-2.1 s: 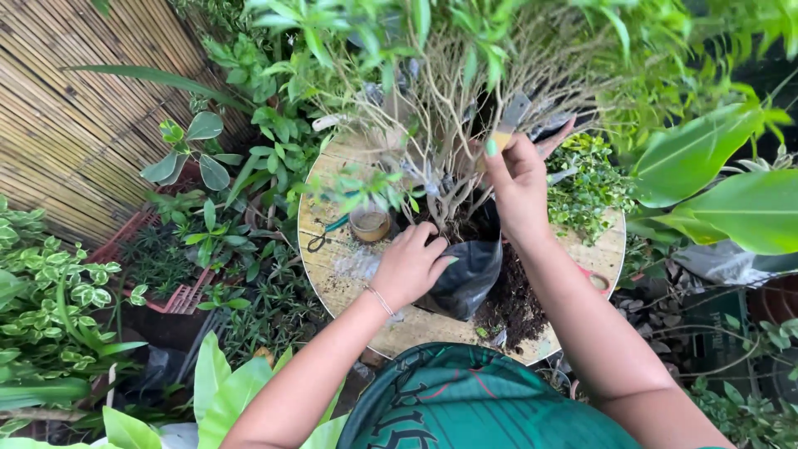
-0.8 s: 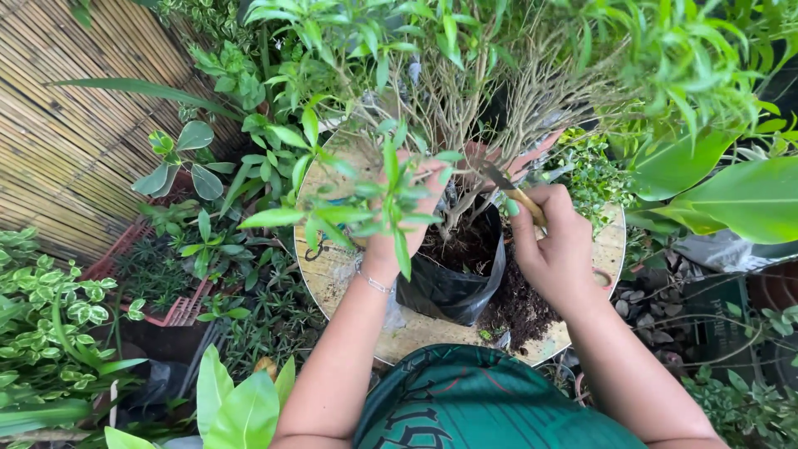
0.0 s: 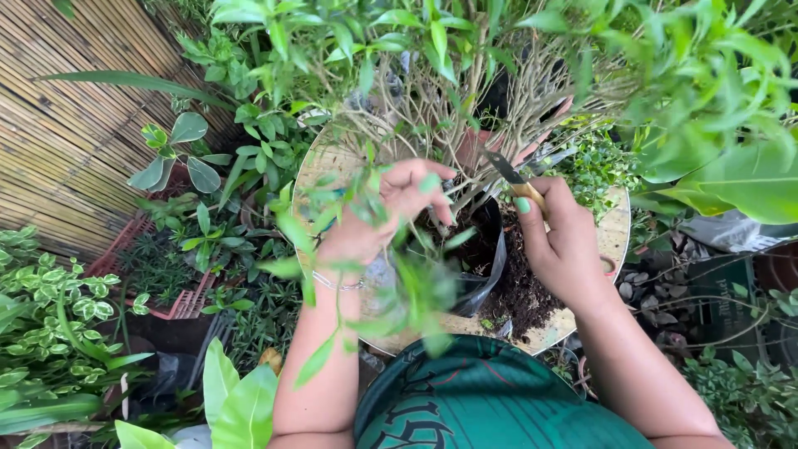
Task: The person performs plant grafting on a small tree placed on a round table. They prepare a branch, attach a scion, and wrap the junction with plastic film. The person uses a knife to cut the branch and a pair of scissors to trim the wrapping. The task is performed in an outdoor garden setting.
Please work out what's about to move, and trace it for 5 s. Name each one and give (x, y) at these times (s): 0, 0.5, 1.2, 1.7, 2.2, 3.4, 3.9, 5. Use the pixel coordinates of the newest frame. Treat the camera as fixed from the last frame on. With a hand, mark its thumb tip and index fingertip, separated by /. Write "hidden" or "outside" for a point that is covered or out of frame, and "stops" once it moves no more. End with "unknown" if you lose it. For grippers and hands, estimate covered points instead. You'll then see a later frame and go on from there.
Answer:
knife with yellowish handle: (517, 185) (543, 195) (561, 182) (553, 129) (516, 134) (512, 150) (484, 137) (487, 133)
small tree in black plastic grow bag: (459, 167) (463, 169) (456, 163) (462, 161) (450, 158) stops
left hand: (430, 185)/(449, 186) (448, 220)/(478, 166) (439, 144)/(460, 123) (465, 145)/(455, 131) (443, 144)/(443, 97) (433, 140)/(441, 88) (433, 142)/(423, 122) (439, 168)/(436, 142)
right hand: (521, 199)/(524, 191) (540, 210)/(531, 201) (555, 202)/(538, 199) (546, 149)/(522, 150) (516, 154)/(486, 151) (517, 162)/(507, 157) (495, 149)/(508, 159) (491, 147)/(496, 159)

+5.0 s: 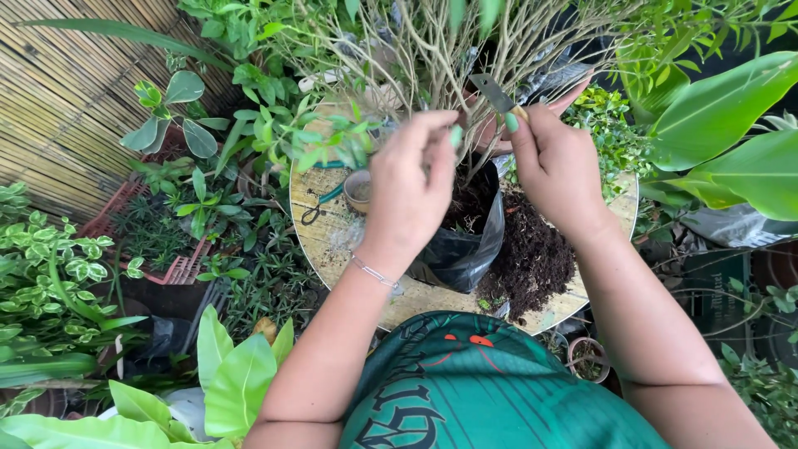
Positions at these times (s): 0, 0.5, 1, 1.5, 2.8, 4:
knife with yellowish handle: (506, 106) (520, 137) (484, 181) (486, 183) (531, 101) (489, 184)
left hand: (454, 142)/(452, 113) (428, 153)/(440, 114) (431, 156)/(427, 108) (410, 141)/(413, 134) (474, 146)/(457, 82) (457, 186)/(458, 196)
right hand: (510, 121)/(514, 135) (529, 150)/(530, 151) (494, 185)/(489, 176) (490, 196)/(487, 199) (540, 122)/(548, 130) (504, 202)/(502, 180)

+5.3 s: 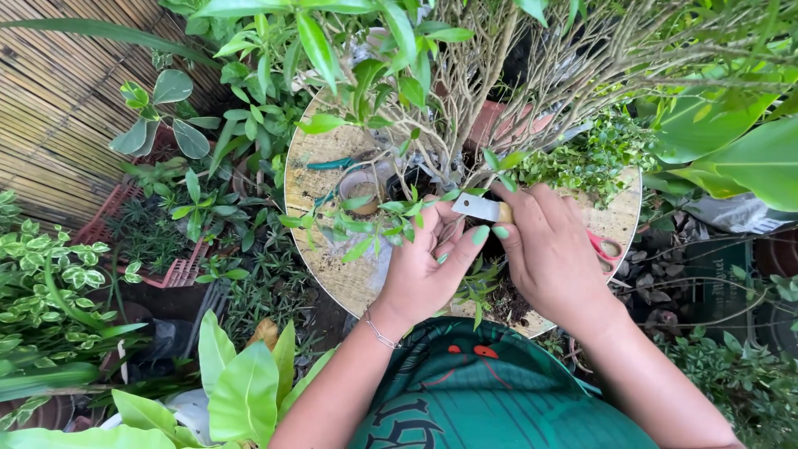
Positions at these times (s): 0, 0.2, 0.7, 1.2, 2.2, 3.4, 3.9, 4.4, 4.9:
knife with yellowish handle: (489, 210) (487, 213) (492, 209) (498, 211) (506, 192) (492, 196) (513, 206) (481, 221) (484, 220)
small tree in black plastic grow bag: (459, 142) (457, 143) (459, 147) (459, 148) (461, 150) (460, 149) (469, 150) (474, 159) (478, 158)
left hand: (480, 238)/(465, 223) (470, 230)/(472, 218) (471, 226)/(476, 217) (473, 227)/(469, 223) (465, 232)/(472, 226) (465, 225)/(470, 221) (457, 218)/(458, 211) (464, 236)/(462, 237) (468, 236)/(470, 242)
right hand: (501, 227)/(498, 185) (497, 232)/(495, 194) (498, 223)/(503, 198) (506, 225)/(503, 201) (520, 205)/(511, 210) (517, 205)/(504, 236) (520, 220)/(510, 202) (480, 239)/(484, 225) (483, 236)/(484, 221)

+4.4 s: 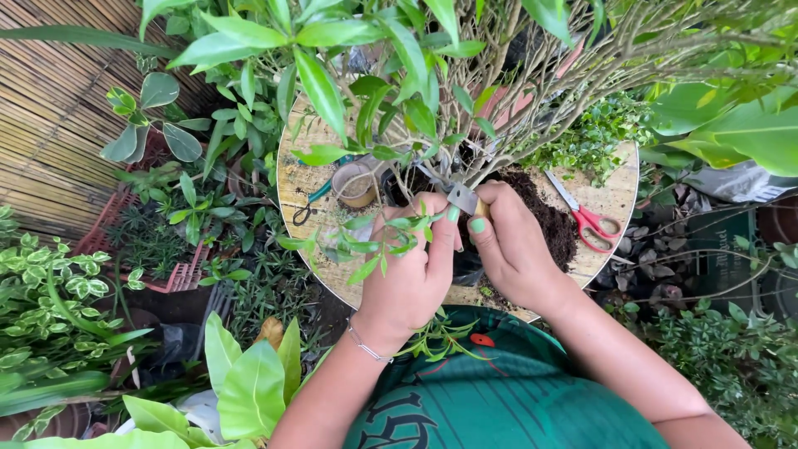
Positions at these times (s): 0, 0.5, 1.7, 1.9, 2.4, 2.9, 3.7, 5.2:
knife with yellowish handle: (471, 202) (473, 200) (474, 185) (475, 181) (520, 175) (506, 168) (485, 198) (485, 154)
left hand: (453, 217)/(452, 218) (458, 217)/(460, 223) (460, 205)/(461, 210) (462, 204)/(462, 208) (464, 213)/(468, 210) (468, 213)/(469, 212) (456, 206)/(460, 212) (436, 182)/(451, 199)
right hand: (471, 219)/(474, 206) (474, 216)/(474, 201) (474, 201)/(481, 194) (478, 197)/(483, 193) (539, 184)/(507, 190) (515, 176)/(493, 197) (484, 210)/(483, 195) (495, 160)/(468, 174)

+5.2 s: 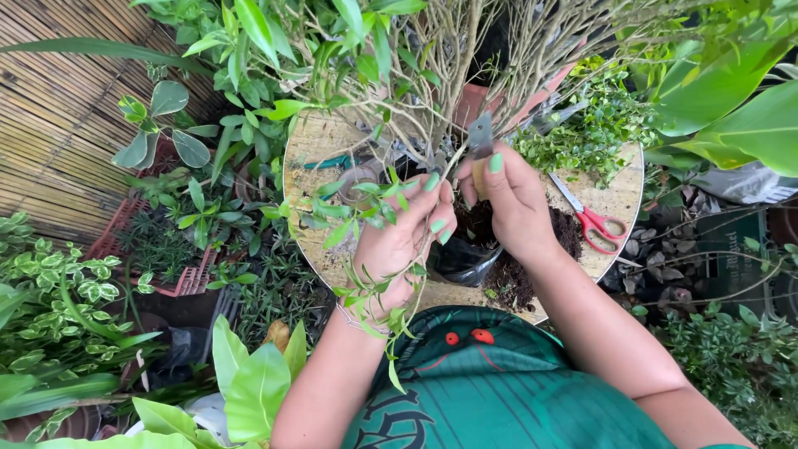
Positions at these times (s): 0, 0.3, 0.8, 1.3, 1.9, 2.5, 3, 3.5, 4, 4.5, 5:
knife with yellowish handle: (480, 155) (475, 155) (474, 151) (474, 162) (537, 189) (527, 230) (528, 198) (523, 179) (521, 151) (534, 166) (549, 182)
small tree in black plastic grow bag: (449, 135) (449, 135) (445, 136) (444, 135) (462, 143) (471, 158) (464, 142) stops
left hand: (433, 182)/(448, 199) (436, 188)/(451, 200) (440, 189)/(457, 202) (444, 189)/(461, 203) (473, 227)/(489, 233) (487, 236)/(475, 240) (490, 212)/(484, 207) (485, 205)/(478, 200) (486, 209)/(480, 207) (496, 218)/(484, 220) (506, 227)/(502, 220)
right hand: (490, 160)/(465, 175) (482, 160)/(460, 181) (486, 159)/(473, 194) (488, 159)/(489, 202) (549, 198)/(532, 179) (541, 248)/(564, 229) (538, 217)/(565, 200) (531, 197)/(556, 183) (546, 162)/(566, 176) (556, 173)/(568, 193) (563, 204)/(575, 193)

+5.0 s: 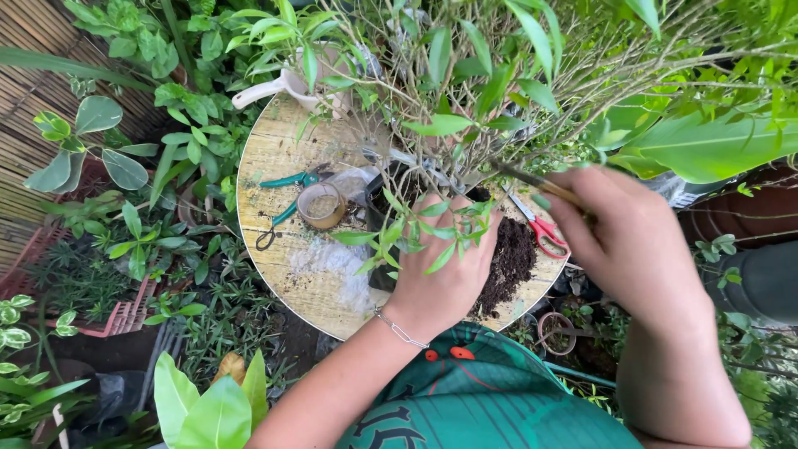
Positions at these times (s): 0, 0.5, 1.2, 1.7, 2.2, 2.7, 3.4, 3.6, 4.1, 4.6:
knife with yellowish handle: (534, 182) (542, 212) (551, 216) (574, 212) (567, 189) (571, 193) (567, 202) (570, 203) (591, 204) (544, 208)
small tree in black plastic grow bag: (451, 147) (463, 152) (471, 151) (474, 154) (475, 154) (479, 154) (478, 158) (483, 159) (487, 159) (482, 151)
left hand: (494, 226)/(490, 220) (506, 265)/(519, 244) (510, 267)/(524, 256) (508, 263)/(512, 259) (513, 263)/(519, 255) (507, 282)/(510, 271) (507, 268)/(521, 251) (509, 271)/(521, 254) (506, 265)/(518, 256) (496, 233)/(498, 213)
right hand: (548, 202)/(557, 191) (578, 229)/(570, 213) (593, 230)/(580, 214) (594, 222)/(602, 217) (588, 198)/(630, 229) (593, 190)/(632, 205) (592, 203)/(607, 191) (587, 207)/(595, 185) (606, 193)/(633, 201) (562, 217)/(575, 206)

